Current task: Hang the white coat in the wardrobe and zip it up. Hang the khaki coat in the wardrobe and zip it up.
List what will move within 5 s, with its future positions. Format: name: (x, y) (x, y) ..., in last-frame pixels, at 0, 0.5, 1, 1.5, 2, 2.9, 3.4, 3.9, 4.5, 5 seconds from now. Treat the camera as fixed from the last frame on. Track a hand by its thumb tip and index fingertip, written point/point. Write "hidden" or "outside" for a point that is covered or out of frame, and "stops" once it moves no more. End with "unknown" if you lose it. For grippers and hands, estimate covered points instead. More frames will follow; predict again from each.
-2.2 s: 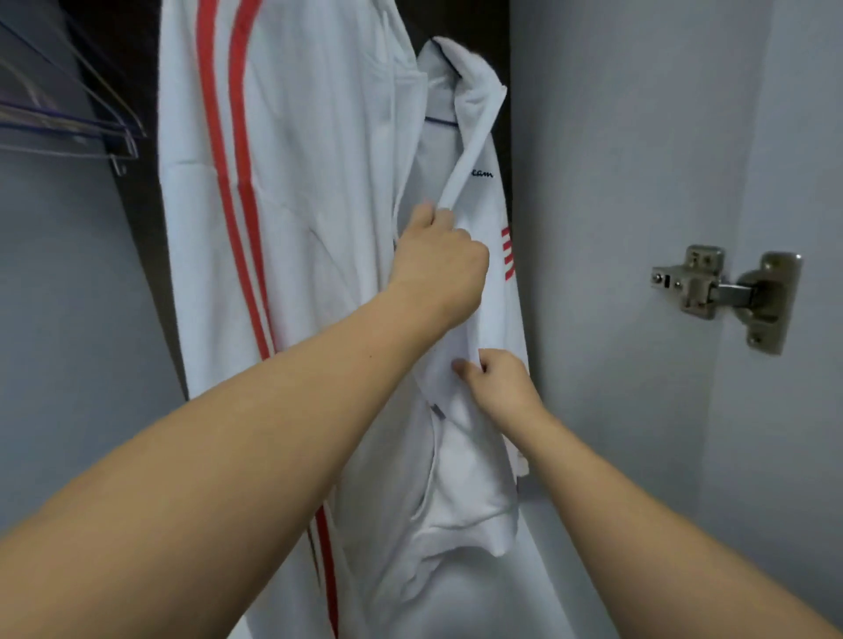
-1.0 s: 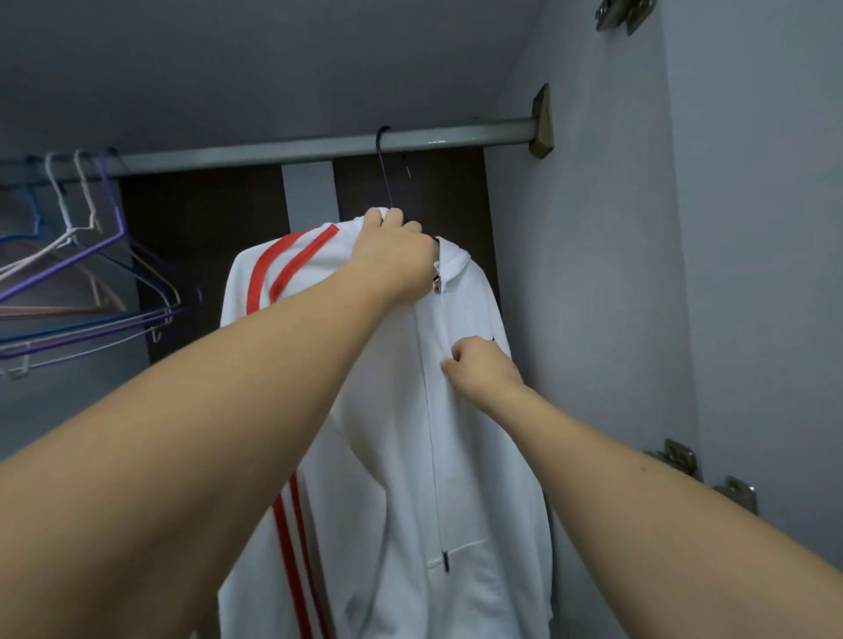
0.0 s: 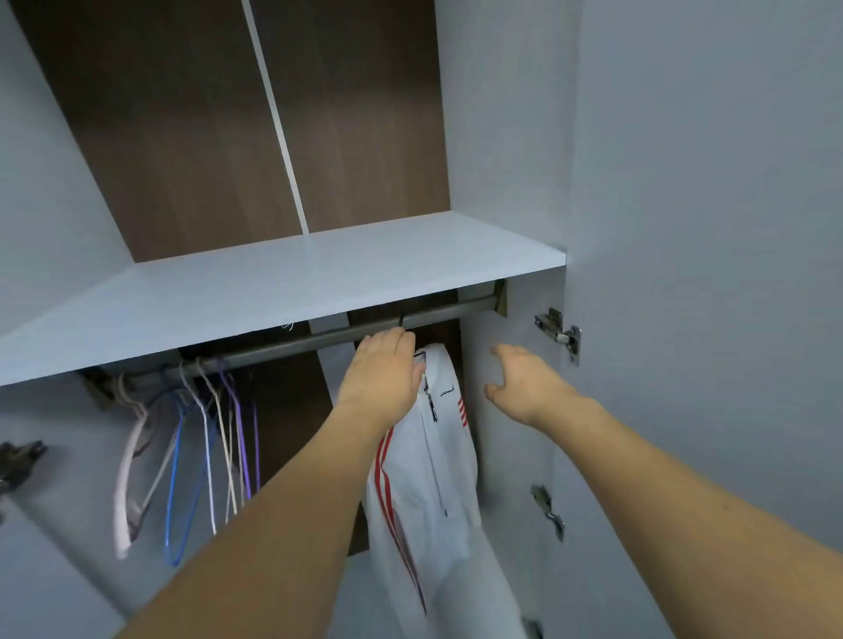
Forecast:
left hand: (421, 355)/(412, 333) (433, 411)/(422, 370) (563, 540)/(567, 494) outside unknown
right hand: (487, 382)/(494, 347) (510, 431)/(511, 382) (654, 606)/(644, 539) outside unknown

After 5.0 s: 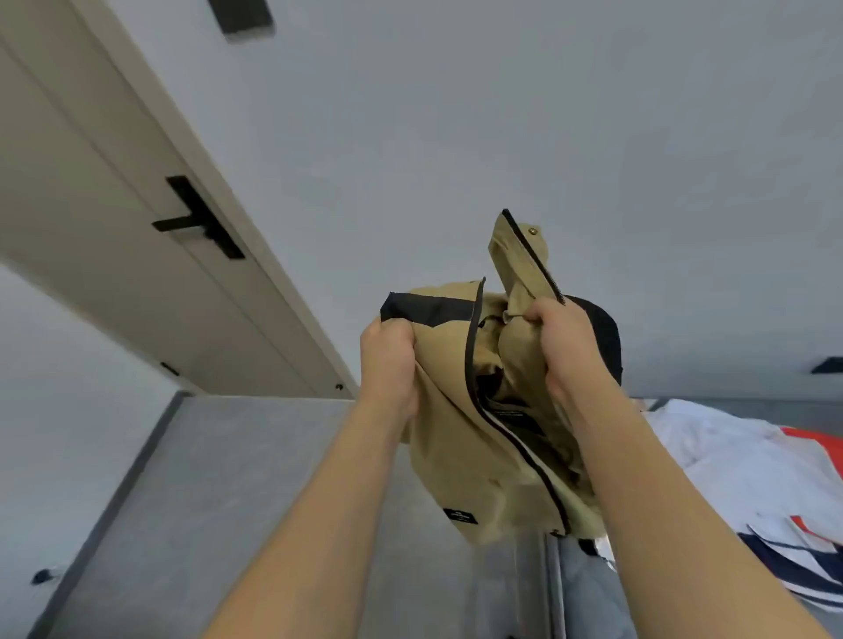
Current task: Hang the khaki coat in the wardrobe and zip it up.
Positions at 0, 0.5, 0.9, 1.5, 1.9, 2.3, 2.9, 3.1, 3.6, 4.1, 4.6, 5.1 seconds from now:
khaki and black coat: (494, 395) outside outside hidden outside outside outside outside outside outside outside hidden
left hand: (409, 347)/(403, 336) outside unknown
right hand: (528, 312)/(521, 300) (107, 559)/(104, 551) outside unknown

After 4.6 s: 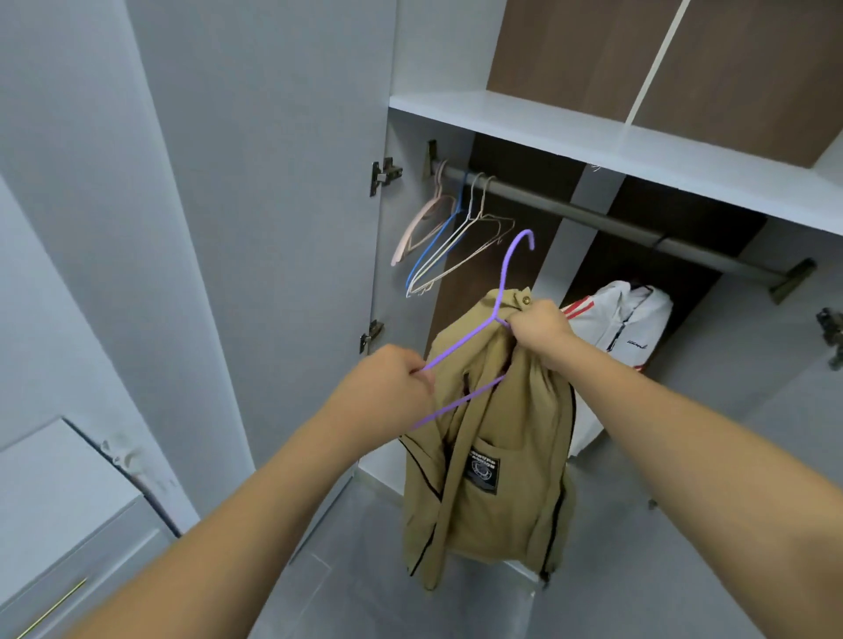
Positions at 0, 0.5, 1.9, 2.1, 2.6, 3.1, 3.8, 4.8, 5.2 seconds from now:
khaki and black coat: (487, 441) (494, 413) (518, 415) (519, 406) (523, 407) (471, 382) (448, 344) (486, 333) (478, 332)
purple hanger: (477, 349) (506, 297) (546, 308) (546, 292) (540, 248) (521, 257) (515, 206) (537, 232) (529, 243)
left hand: (421, 371)/(421, 394) (407, 311)/(396, 287) (416, 236)/(433, 245) (496, 226)/(506, 236) (496, 250)/(504, 281) (438, 274)/(453, 276) (465, 266)/(480, 262) (501, 267)/(506, 267) (481, 298)/(495, 267)
right hand: (515, 314)/(514, 324) (547, 274)/(533, 280) (565, 282)/(594, 322) (566, 270)/(580, 317) (533, 253)/(544, 292) (523, 243)/(510, 265) (513, 231)/(501, 235) (542, 268)/(538, 268) (512, 308)/(511, 308)

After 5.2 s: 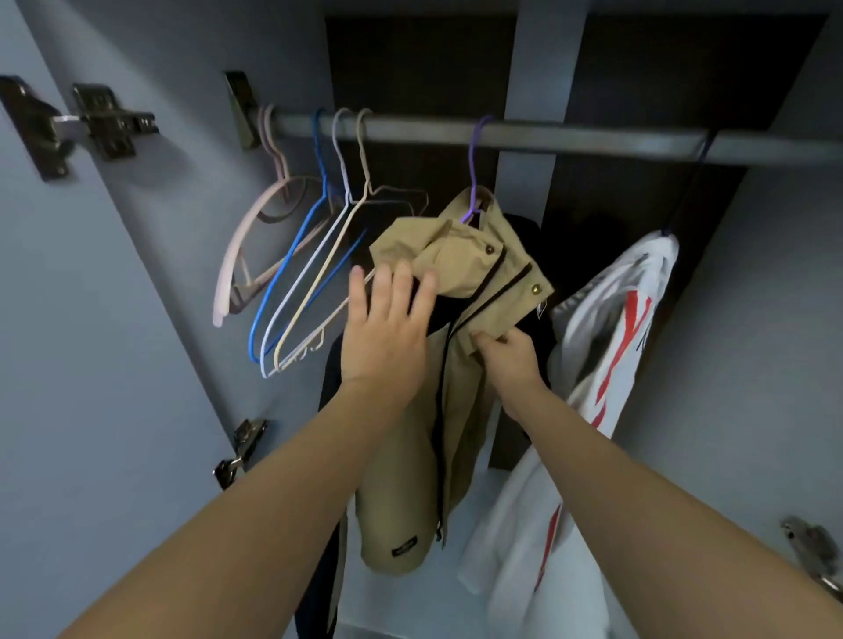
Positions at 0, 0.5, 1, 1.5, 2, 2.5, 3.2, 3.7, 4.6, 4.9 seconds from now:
khaki and black coat: (428, 395) (422, 371) (401, 404) (404, 426) (399, 437) (403, 476) (407, 504) (408, 510) (410, 504) (413, 505)
left hand: (414, 334)/(421, 269) (430, 480)/(429, 443) (420, 543)/(419, 539) (444, 523)/(439, 517) (447, 515)/(443, 508) (450, 562)/(451, 548) (449, 573)/(447, 587) (447, 576)/(443, 598) (444, 582)/(442, 580) (446, 607)/(430, 630)
right hand: (473, 331)/(471, 331) (457, 412)/(476, 398) (454, 485)/(458, 475) (496, 501)/(505, 498) (485, 516)/(486, 510) (477, 554)/(475, 554) (467, 591)/(464, 581) (460, 588)/(458, 579) (455, 581)/(454, 571) (460, 581)/(461, 572)

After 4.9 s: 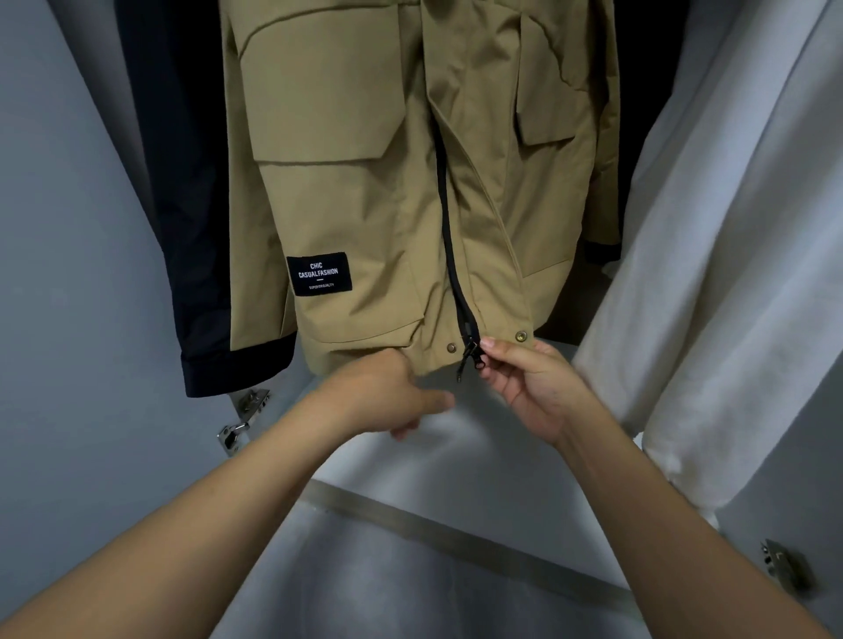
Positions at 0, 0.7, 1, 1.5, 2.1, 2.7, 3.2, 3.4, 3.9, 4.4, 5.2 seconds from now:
khaki and black coat: (402, 178) (406, 171) (409, 161) (422, 112) (413, 115) (409, 120) (408, 126) (409, 131) (400, 129) (400, 132) (406, 161)
left hand: (452, 390)/(417, 422) (464, 360)/(454, 366) (463, 317)/(453, 328) (478, 300)/(464, 307) (475, 294)/(460, 303) (469, 308)/(460, 307) (465, 303)/(455, 306) (477, 311)/(463, 317) (473, 314)/(461, 319) (476, 314)/(467, 320) (459, 332)/(460, 335)
right hand: (482, 343)/(484, 337) (498, 334)/(495, 340) (495, 336)/(495, 334) (476, 330)/(476, 330) (471, 328)/(481, 343) (475, 330)/(474, 335) (474, 335)/(474, 343) (473, 333)/(480, 347) (469, 337)/(471, 349) (464, 342)/(474, 354) (472, 331)/(484, 336)

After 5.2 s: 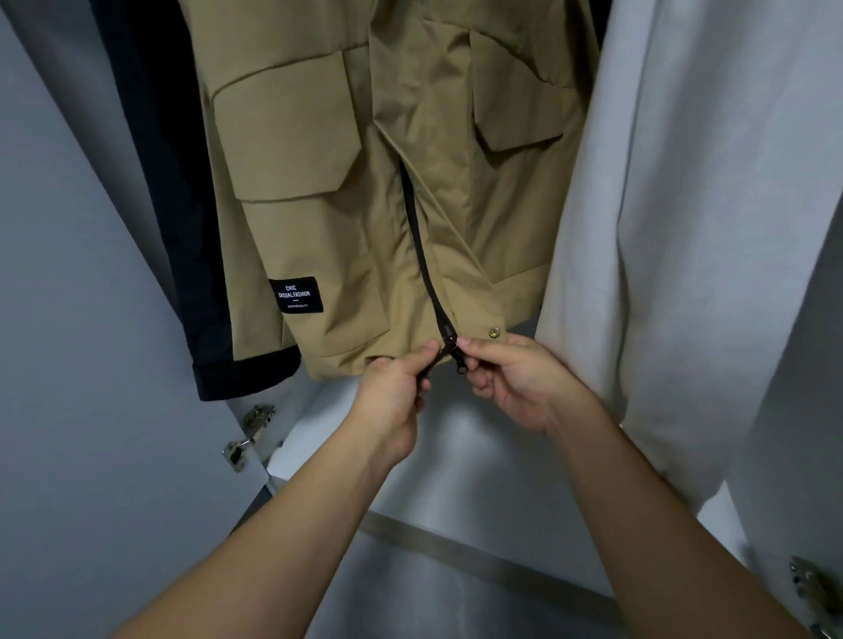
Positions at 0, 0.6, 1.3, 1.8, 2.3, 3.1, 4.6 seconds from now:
khaki and black coat: (375, 178) (372, 187) (372, 187) (376, 168) (374, 157) (369, 145) outside
left hand: (440, 344)/(442, 347) (432, 351)/(395, 372) (429, 369)/(412, 411) (438, 356)/(418, 362) (441, 347)/(439, 348) (443, 289)/(424, 305) outside
right hand: (454, 343)/(464, 348) (438, 349)/(439, 349) (440, 337)/(455, 354) (448, 328)/(448, 337) (454, 343)/(453, 345) (462, 358)/(482, 362) (448, 5)/(472, 17)

